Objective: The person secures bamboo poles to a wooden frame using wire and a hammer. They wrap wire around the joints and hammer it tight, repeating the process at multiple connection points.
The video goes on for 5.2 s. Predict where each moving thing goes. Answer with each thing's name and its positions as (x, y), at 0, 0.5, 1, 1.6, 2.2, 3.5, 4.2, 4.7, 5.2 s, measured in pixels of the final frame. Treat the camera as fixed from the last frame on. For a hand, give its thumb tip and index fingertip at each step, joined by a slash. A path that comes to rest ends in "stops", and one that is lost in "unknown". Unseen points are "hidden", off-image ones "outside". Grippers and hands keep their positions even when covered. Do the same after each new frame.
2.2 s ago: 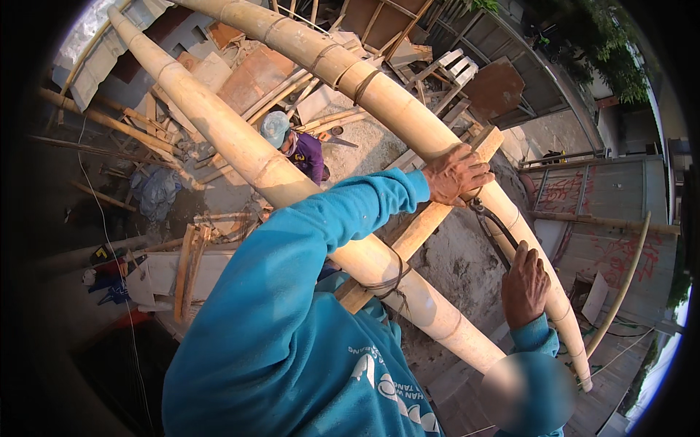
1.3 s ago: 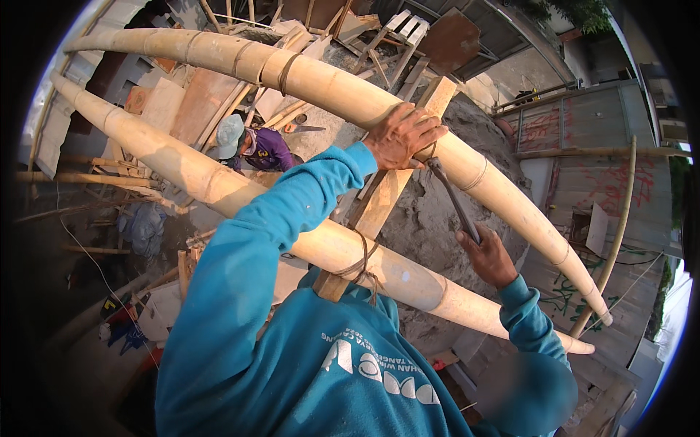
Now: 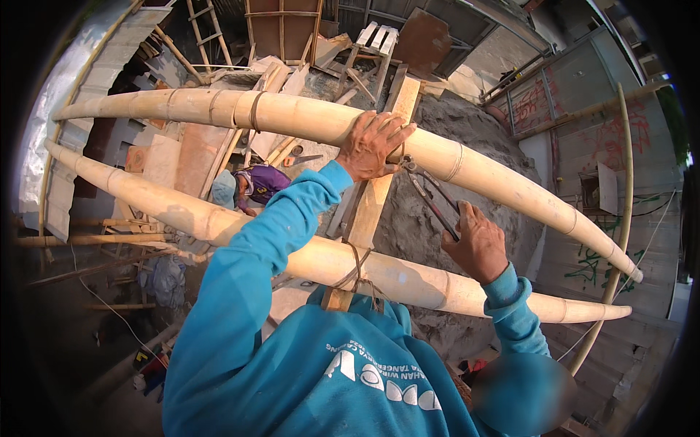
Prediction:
metal pincer pliers: (431, 197) (444, 189) (442, 184) (429, 201) (440, 192) (444, 178) (446, 176) (434, 189) (427, 177)
left hand: (399, 168)/(416, 125) (402, 174)/(417, 132) (400, 170)/(412, 128) (402, 173)/(415, 127) (400, 172)/(411, 127) (404, 172)/(411, 122) (404, 170)/(406, 123) (404, 173)/(404, 122) (398, 159)/(402, 118)
right hand: (454, 231)/(464, 209) (479, 214)/(478, 194) (471, 205)/(471, 189) (437, 223)/(439, 240) (451, 220)/(460, 213) (482, 202)/(483, 185) (481, 195)/(477, 177) (446, 224)/(455, 218) (453, 207)/(456, 190)

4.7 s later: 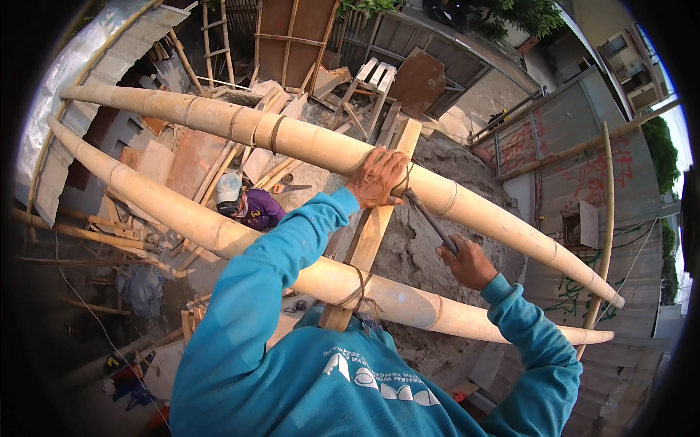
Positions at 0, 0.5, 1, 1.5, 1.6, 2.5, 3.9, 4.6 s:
metal pincer pliers: (430, 220) (424, 208) (410, 208) (410, 216) (413, 216) (540, 318) (473, 279) (376, 311)
left hand: (402, 204)/(407, 158) (399, 191)/(407, 154) (361, 199)/(341, 181) (380, 205)/(360, 185) (375, 204)/(354, 186) (364, 248)/(347, 223) (358, 293)/(339, 295) (345, 307)/(313, 288)
right hand: (439, 251)/(447, 247) (446, 237)/(449, 222) (432, 242)/(429, 211) (412, 253)/(410, 240) (428, 254)/(426, 244) (510, 341)/(533, 315) (464, 303)/(469, 280) (393, 338)/(392, 328)

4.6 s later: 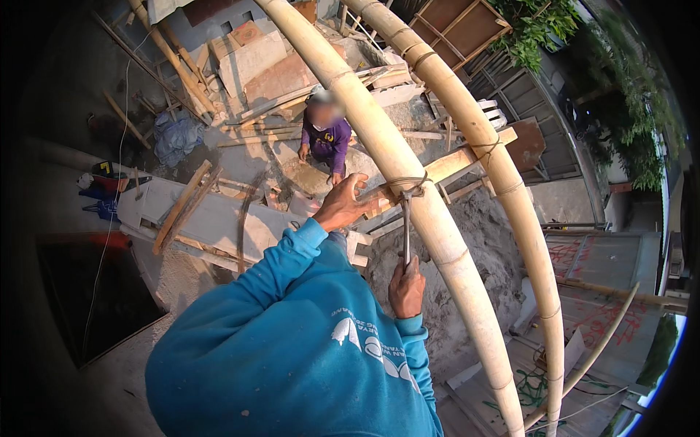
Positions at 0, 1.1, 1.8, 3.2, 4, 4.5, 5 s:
metal pincer pliers: (406, 227) (389, 284) (371, 273) hidden (374, 266) (373, 268) (361, 242)
left hand: (383, 205)/(362, 181) (291, 281)/(285, 292) (261, 281)/(261, 281) (373, 207)/(375, 201) (377, 223)/(377, 216) (374, 224)/(371, 216) (321, 215)/(316, 205)
right hand: (402, 262)/(406, 255) (386, 296)/(392, 301) (372, 286)/(379, 293) (327, 310)/(329, 309) (364, 273)/(369, 272) (367, 276)/(372, 278) (356, 257)/(362, 256)

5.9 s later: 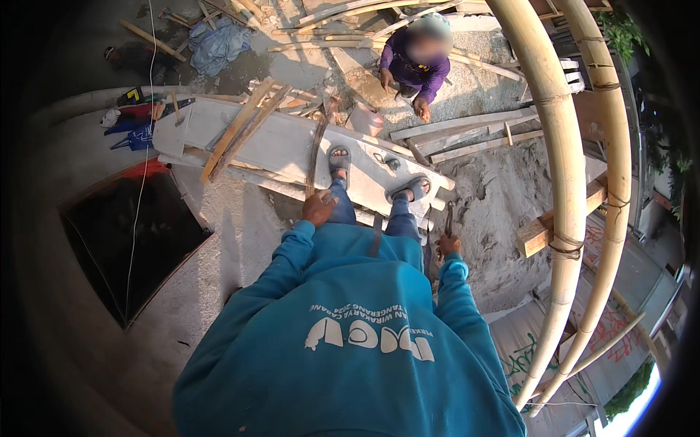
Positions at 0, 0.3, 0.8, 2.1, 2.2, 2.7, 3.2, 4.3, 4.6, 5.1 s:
metal pincer pliers: (448, 220) (396, 198) (370, 171) stops
left hand: (337, 200)/(329, 191) (303, 196)/(298, 195) (312, 191)/(307, 188) (312, 261)/(317, 262) (318, 259)/(323, 259) (345, 265)/(346, 262) (365, 267)/(361, 260) (370, 214)/(365, 200) (366, 227)/(360, 212) (372, 256)/(364, 240)
right hand: (442, 234)/(439, 241) (393, 212)/(398, 214) (368, 181)/(376, 178) (427, 190)/(432, 183) (421, 182)/(425, 174) (440, 172)/(441, 162) (456, 209)/(456, 200) (461, 213)/(461, 208) (465, 215)/(465, 209) (469, 214)/(467, 206)

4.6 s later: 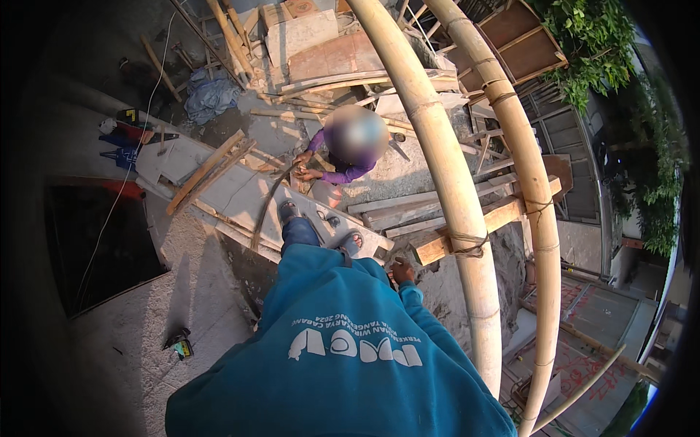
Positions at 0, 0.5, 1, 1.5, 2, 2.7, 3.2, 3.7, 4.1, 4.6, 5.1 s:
claw hammer with wooden handle: (162, 141) (162, 141) (162, 141) (162, 141) (162, 141) (162, 141) (162, 141) (164, 143) (152, 146) (150, 143) (146, 149)
left hand: (294, 267)/(292, 255) (299, 296)/(294, 283) (263, 311)/(258, 300) (236, 267)/(238, 264) (240, 292)/(243, 292) (153, 212)/(159, 214) (159, 173)/(164, 174) (149, 181)/(150, 180) (153, 183)/(157, 184) (163, 173)/(169, 173) (160, 148)/(161, 150)
right hand: (395, 264)/(396, 260) (398, 263)/(398, 257) (383, 249)/(383, 243) (354, 220)/(356, 217) (292, 176)/(297, 173) (256, 161)/(261, 160) (199, 159)/(200, 156) (176, 157)/(175, 153) (162, 163)/(161, 161) (152, 170)/(158, 167) (155, 170)/(162, 152)

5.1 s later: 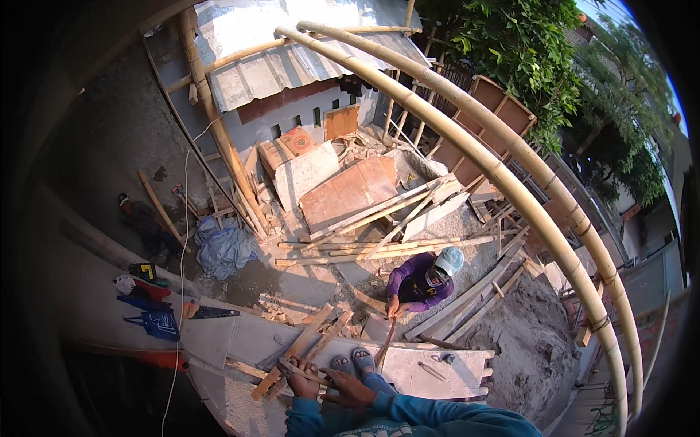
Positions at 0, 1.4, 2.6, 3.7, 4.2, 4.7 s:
claw hammer with wooden handle: (312, 377) (552, 396) (630, 322) (646, 293) (647, 293) (661, 295)
small metal nail: hidden (574, 316) (601, 307) stops
left hand: (288, 358)/(296, 361) (574, 314)/(572, 312) (599, 308)/(602, 305) stops
right hand: (322, 393)/(320, 370) (521, 400)/(514, 405) (610, 353)/(602, 357) (626, 339)/(627, 334) (627, 340)/(627, 340) (635, 339)/(633, 342)

